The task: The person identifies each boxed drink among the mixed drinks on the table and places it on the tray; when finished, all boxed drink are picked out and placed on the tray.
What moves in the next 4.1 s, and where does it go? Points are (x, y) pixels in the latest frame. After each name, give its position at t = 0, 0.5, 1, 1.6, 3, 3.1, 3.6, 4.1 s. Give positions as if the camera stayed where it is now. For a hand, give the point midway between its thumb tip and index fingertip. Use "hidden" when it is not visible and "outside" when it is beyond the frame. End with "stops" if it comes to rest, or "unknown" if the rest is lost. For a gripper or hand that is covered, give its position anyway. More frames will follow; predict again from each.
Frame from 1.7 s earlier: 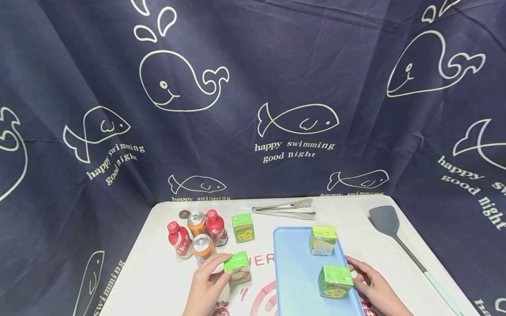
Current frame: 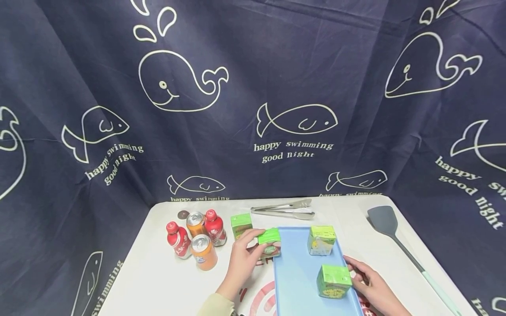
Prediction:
green and brown drink carton: (270, 243) (277, 241) (284, 239) stops
left hand: (271, 238) (280, 235) (287, 233) (289, 234) (287, 233) (286, 233) (278, 230) (260, 224)

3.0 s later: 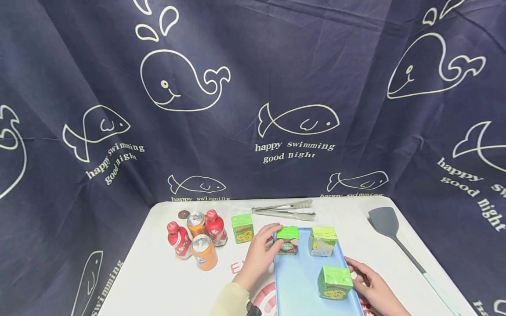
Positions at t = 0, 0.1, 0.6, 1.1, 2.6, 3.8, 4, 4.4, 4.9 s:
green and yellow drink carton: (243, 228) (243, 228) (243, 228) (243, 228) (244, 228) (245, 234) (245, 234) (245, 236) (251, 245)
left hand: (288, 234) (287, 234) (279, 230) (261, 225) (246, 224) (247, 233) (247, 233) (246, 235) (251, 241)

